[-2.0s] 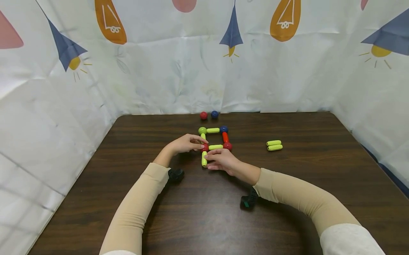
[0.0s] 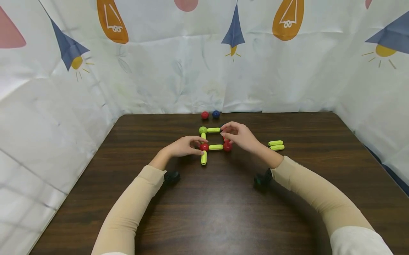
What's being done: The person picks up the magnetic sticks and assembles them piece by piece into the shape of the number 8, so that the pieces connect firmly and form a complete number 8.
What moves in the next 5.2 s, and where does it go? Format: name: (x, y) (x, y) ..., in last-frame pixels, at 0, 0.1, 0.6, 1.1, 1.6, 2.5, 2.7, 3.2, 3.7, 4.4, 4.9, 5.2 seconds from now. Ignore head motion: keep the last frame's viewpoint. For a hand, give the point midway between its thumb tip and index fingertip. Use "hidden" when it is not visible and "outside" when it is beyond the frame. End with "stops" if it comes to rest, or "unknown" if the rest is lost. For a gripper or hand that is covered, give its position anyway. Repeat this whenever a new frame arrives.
blue magnetic ball: (216, 114) (216, 114) (216, 114) (216, 114) (215, 115) (219, 115) (221, 114) (225, 114) (228, 120) (224, 144) (220, 156) (217, 162)
right hand: (215, 132) (216, 130) (215, 122) (211, 116) (210, 116) (212, 116) (213, 115) (217, 115) (221, 122) (217, 146) (212, 159) (209, 165)

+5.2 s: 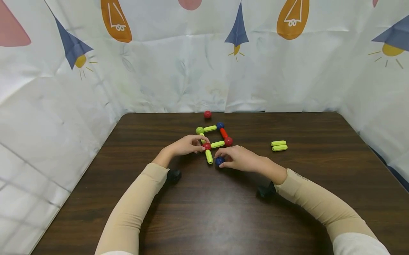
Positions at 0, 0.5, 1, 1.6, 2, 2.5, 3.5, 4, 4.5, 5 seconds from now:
blue magnetic ball: (220, 161) (215, 165) (214, 167) (211, 169) (206, 166) stops
yellow-green magnetic stick: (279, 143) (279, 143) (279, 143) (279, 143) (279, 143) (279, 143) (278, 143) (278, 142) (278, 141) (270, 139)
right hand: (212, 164) (207, 169) (205, 169) (205, 170) (207, 168) (233, 150) (273, 142) (274, 142) (273, 141) (266, 140)

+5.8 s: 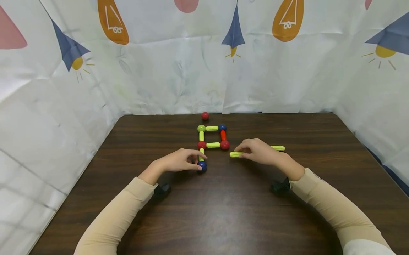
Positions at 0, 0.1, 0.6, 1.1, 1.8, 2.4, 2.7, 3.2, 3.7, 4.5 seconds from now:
yellow-green magnetic stick: (237, 154) (233, 156) (221, 160) (217, 166) stops
left hand: (198, 166) (198, 166) (198, 167) (198, 167) (198, 167) (198, 167) (198, 167) (197, 167) (200, 166) (206, 169)
right hand: (232, 156) (228, 158) (215, 163) (211, 168) (207, 169) (209, 168) (215, 161) (219, 139) (215, 125) (207, 117)

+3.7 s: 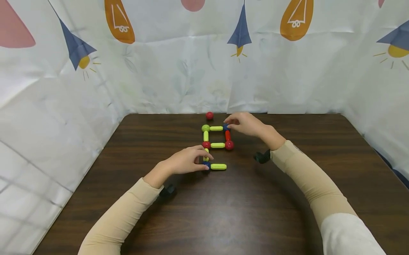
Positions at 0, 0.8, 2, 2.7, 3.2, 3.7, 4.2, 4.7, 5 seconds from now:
red magnetic ball: (210, 115) (210, 115) (209, 115) (215, 114) (219, 110) (226, 111) (230, 116) (233, 124) (237, 133)
left hand: (204, 167) (211, 169) stops
right hand: (220, 125) (212, 117) (203, 117) (207, 116) (212, 111) (219, 111) (223, 117) (226, 125) (230, 135)

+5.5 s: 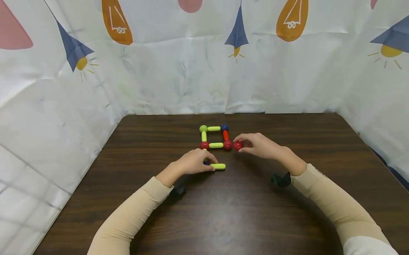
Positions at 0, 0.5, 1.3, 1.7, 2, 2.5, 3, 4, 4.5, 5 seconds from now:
red magnetic ball: (238, 146) (235, 160) (231, 165) stops
yellow-green magnetic stick: (279, 148) (279, 148) (279, 148) (279, 148) (279, 148) (279, 148) (279, 148) (280, 148) (271, 146) (257, 149)
right hand: (231, 148) (229, 162) (225, 167) (224, 168) (228, 163) (252, 150) (267, 146) (272, 149) (265, 146) (251, 149)

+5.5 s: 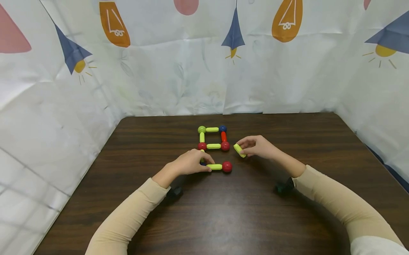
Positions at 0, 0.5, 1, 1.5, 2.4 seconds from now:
yellow-green magnetic stick: (240, 151) (233, 151) (229, 154) stops
right hand: (234, 150) (228, 149) (225, 152) (224, 152) (222, 153)

